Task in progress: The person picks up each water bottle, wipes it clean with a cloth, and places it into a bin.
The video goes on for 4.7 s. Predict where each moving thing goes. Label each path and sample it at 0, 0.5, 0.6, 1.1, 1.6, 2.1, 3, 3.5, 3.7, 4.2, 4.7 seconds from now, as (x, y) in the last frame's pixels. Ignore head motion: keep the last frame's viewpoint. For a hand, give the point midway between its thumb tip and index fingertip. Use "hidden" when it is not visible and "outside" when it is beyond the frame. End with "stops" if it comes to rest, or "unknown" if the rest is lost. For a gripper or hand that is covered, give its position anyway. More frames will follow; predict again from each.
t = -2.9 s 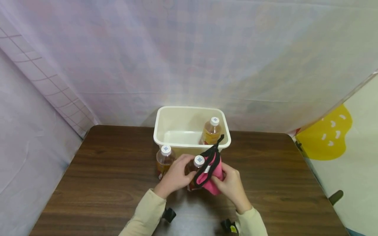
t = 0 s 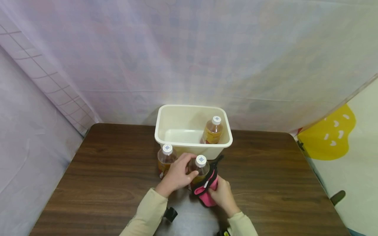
pink cloth with black trim: (207, 187) (208, 187) (209, 184) (210, 174) (210, 177) (208, 188) (214, 180) (211, 173) (211, 173) (210, 175) (208, 185)
right hand: (215, 183) (215, 182) (215, 181) (217, 173) (217, 176) (214, 183) (219, 178) (218, 172) (217, 172) (218, 174) (217, 182)

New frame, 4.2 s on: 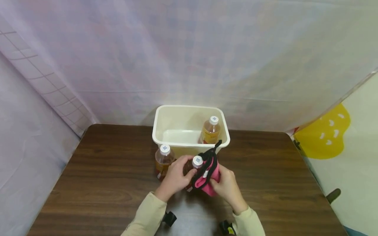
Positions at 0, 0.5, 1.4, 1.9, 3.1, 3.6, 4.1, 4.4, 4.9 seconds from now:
pink cloth with black trim: (208, 174) (206, 185) (208, 174) (207, 173) (207, 181) (206, 173) (206, 186) (205, 188) (210, 184)
right hand: (216, 174) (215, 182) (215, 174) (215, 173) (214, 178) (215, 172) (213, 181) stops

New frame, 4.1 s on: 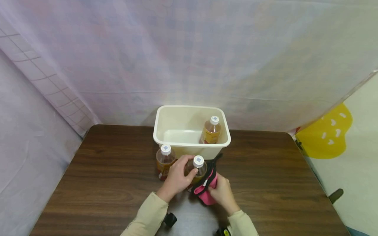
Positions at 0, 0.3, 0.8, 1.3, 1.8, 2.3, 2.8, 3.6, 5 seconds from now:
pink cloth with black trim: (207, 186) (207, 187) (211, 184) (212, 175) (209, 173) (208, 181) (206, 189) (205, 176) (207, 189)
right hand: (214, 181) (214, 182) (216, 180) (219, 175) (216, 173) (215, 182) (214, 186) (213, 173) (215, 185)

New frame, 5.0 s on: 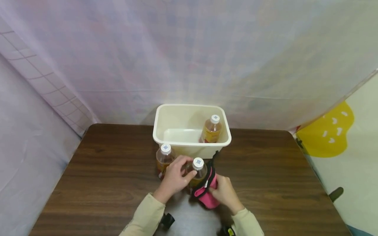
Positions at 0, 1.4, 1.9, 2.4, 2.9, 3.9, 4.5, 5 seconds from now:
pink cloth with black trim: (207, 188) (206, 190) (208, 187) (209, 175) (219, 177) (243, 198) stops
right hand: (216, 184) (216, 186) (216, 183) (218, 175) (230, 180) (251, 194) (245, 196) (245, 194)

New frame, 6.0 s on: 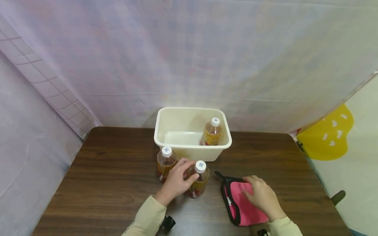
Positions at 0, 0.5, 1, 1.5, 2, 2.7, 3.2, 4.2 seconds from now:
bottle of amber drink with white cap: (198, 180) (199, 180) (199, 180) (199, 180) (198, 180) (198, 177) (191, 151) (191, 123)
right hand: (245, 182) (236, 153) (229, 144) stops

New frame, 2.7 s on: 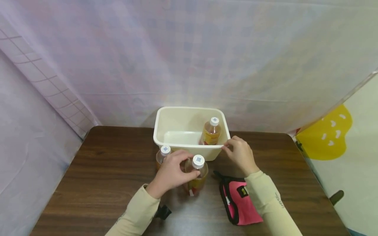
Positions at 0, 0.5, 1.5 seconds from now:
bottle of amber drink with white cap: (197, 176) (189, 150) (190, 122)
left hand: (203, 164) (196, 137) (196, 110)

